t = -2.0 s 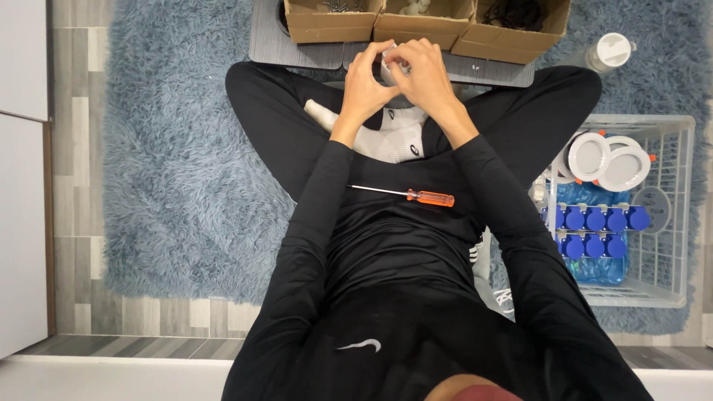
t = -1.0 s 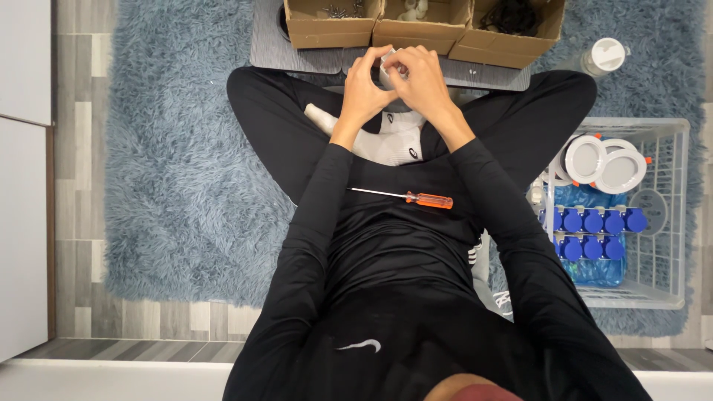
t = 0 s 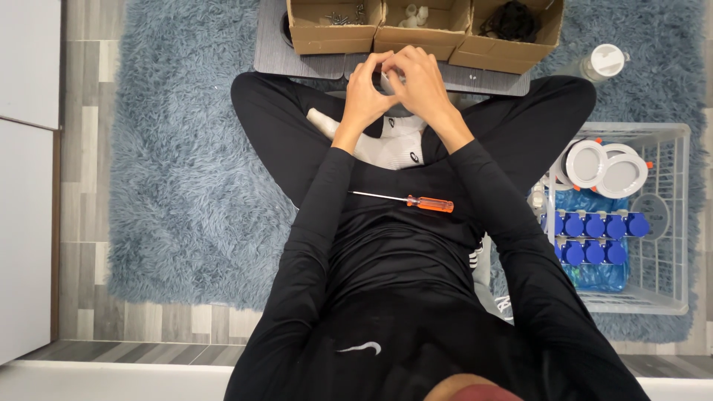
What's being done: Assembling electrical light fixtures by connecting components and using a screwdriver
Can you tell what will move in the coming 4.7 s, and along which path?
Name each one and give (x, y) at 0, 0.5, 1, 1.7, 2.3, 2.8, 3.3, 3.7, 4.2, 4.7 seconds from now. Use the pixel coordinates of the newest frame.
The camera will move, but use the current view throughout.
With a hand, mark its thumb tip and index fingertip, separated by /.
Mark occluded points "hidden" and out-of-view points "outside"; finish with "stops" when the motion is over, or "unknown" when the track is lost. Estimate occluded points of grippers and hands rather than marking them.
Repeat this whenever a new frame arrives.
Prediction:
right hand: (390, 71)/(384, 73) (392, 70)/(385, 71) (391, 71)/(385, 72) (393, 72)/(386, 73) (394, 75)/(387, 76) (395, 75)/(388, 77) (394, 75)/(389, 78) (405, 72)/(399, 72) (415, 63)/(409, 60) (425, 45)/(425, 41)

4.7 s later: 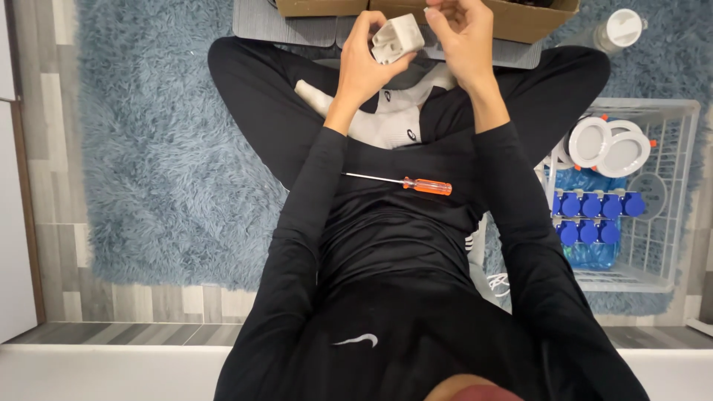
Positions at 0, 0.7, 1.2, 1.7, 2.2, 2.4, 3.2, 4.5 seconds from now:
left hand: (414, 55)/(387, 30) (406, 59)/(402, 21) (400, 61)/(399, 22) (403, 62)/(399, 27) stops
right hand: (429, 9)/(429, 3) (421, 27)/(415, 26) (400, 23)/(397, 25) (406, 27)/(397, 27) stops

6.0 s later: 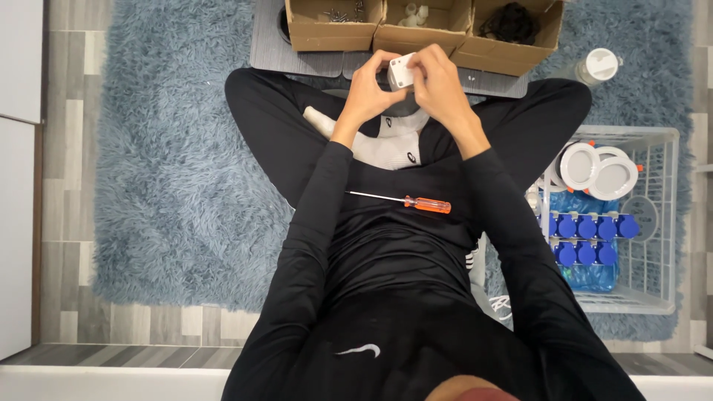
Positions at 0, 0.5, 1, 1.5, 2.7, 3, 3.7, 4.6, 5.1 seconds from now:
small white plastic fixture housing: (402, 72) (404, 71) (405, 69) (406, 69) (401, 74) (386, 78) (411, 90) (402, 83) (406, 79)
left hand: (405, 89)/(402, 63) (410, 88)/(403, 62) (409, 89)/(403, 62) (408, 89)/(403, 62) (406, 93)/(398, 64) (389, 89)/(377, 56) (407, 110)/(409, 77) (396, 77)/(402, 75) (404, 88)/(403, 55)
right hand: (416, 69)/(410, 69) (422, 77)/(415, 76) (421, 75)/(415, 76) (423, 74)/(415, 77) (432, 69)/(426, 68) (426, 75)/(420, 71) (413, 89)/(408, 73) (409, 102)/(406, 77) (414, 89)/(415, 60)

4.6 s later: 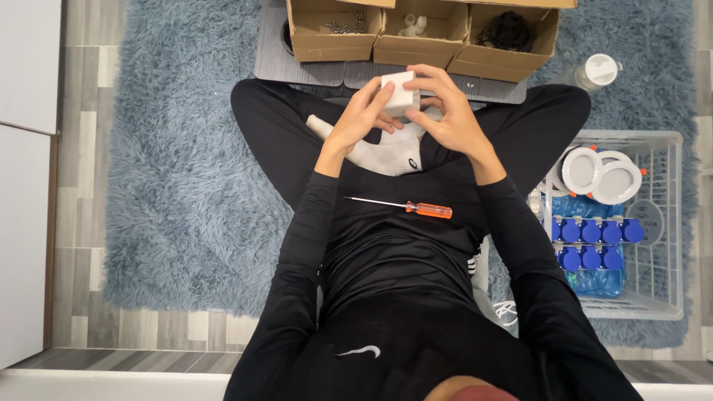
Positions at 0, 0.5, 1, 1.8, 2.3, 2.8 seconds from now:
left hand: (394, 87)/(400, 84) (402, 97)/(400, 65) (398, 90)/(403, 66) (397, 93)/(399, 69) (395, 90)/(403, 76) (399, 96)/(401, 63)
right hand: (407, 110)/(404, 86) (411, 98)/(412, 70) (409, 101)/(411, 70) (407, 110)/(409, 65) (408, 112)/(405, 76) (409, 109)/(413, 65)

